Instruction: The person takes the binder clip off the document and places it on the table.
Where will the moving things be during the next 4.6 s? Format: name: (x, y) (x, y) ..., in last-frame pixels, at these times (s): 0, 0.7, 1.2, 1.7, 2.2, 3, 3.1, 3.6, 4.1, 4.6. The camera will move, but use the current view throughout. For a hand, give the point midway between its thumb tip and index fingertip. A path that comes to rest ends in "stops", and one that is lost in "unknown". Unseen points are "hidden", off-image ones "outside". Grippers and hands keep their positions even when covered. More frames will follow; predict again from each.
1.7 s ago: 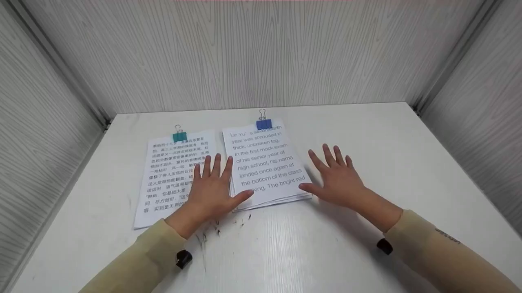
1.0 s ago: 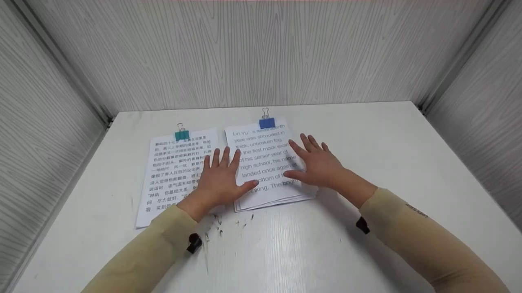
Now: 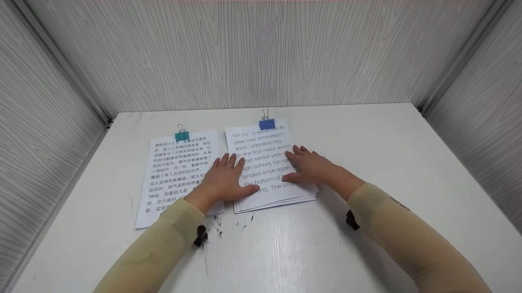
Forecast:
paper stack with English text: (268, 163) (270, 170) (276, 179) (281, 186) (285, 196) (289, 208) stops
blue binder clip: (267, 124) (273, 129) (279, 135) (284, 141) (287, 147) (293, 157) stops
left hand: (248, 168) (250, 174) (254, 183) unknown

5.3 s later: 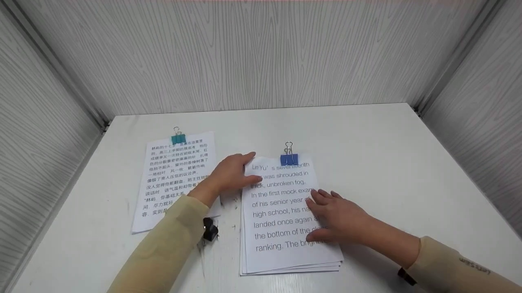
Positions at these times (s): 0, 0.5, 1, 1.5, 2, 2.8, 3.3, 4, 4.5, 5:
blue binder clip: (290, 159) (289, 159) (289, 159) (289, 158) (292, 157) (303, 155) (305, 156) (306, 156) (318, 135) (357, 141)
left hand: (255, 161) (257, 158) (262, 163) stops

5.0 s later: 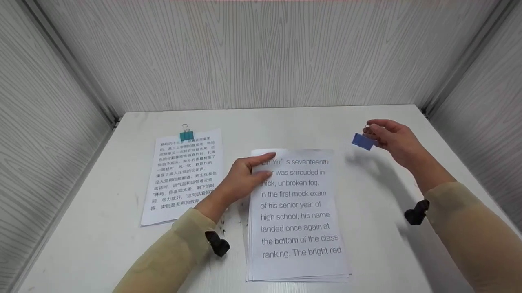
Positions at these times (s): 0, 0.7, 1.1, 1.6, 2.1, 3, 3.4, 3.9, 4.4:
blue binder clip: (364, 141) (390, 158) stops
left hand: (271, 160) (271, 160) (269, 160) (268, 161) (267, 160) (270, 159) (265, 164) (267, 206) (269, 221)
right hand: (366, 123) (392, 140) (394, 143) (395, 144) (397, 144) (379, 137) (341, 166) (318, 212) (319, 223)

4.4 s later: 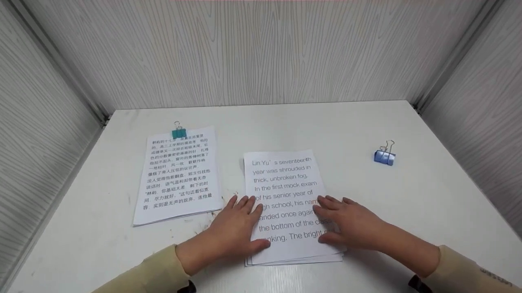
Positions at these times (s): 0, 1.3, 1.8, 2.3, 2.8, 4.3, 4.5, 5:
paper stack with English text: (289, 203) (312, 182) (322, 173) (328, 168) (333, 166) stops
left hand: (263, 218) (286, 194) unknown
right hand: (313, 219) (334, 198) (343, 189) (349, 184) (354, 182) (341, 173) (323, 167) (269, 158)

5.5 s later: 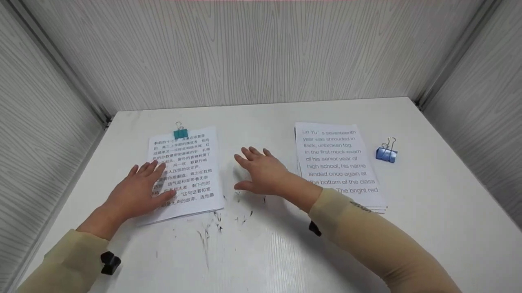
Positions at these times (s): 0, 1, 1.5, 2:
paper stack with Chinese text: (180, 173) (181, 172) (183, 174) (203, 174)
teal binder clip: (180, 133) (181, 133) (184, 133) (201, 134)
right hand: (231, 167) (207, 183) (211, 185) (230, 187)

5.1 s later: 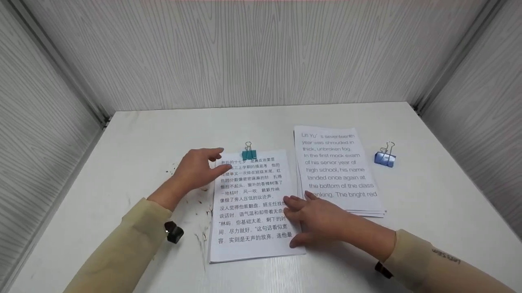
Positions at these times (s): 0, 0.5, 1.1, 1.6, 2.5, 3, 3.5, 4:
teal binder clip: (249, 155) (249, 155) (249, 155) (249, 154) (250, 151) (252, 145) (256, 143) (262, 145)
left hand: (225, 154) (227, 152) (228, 153) (228, 147) (231, 152) (231, 149) (232, 148) (238, 150)
right hand: (284, 224) (284, 223) (283, 223) (284, 224) (284, 223) (284, 214) (285, 145) (269, 124)

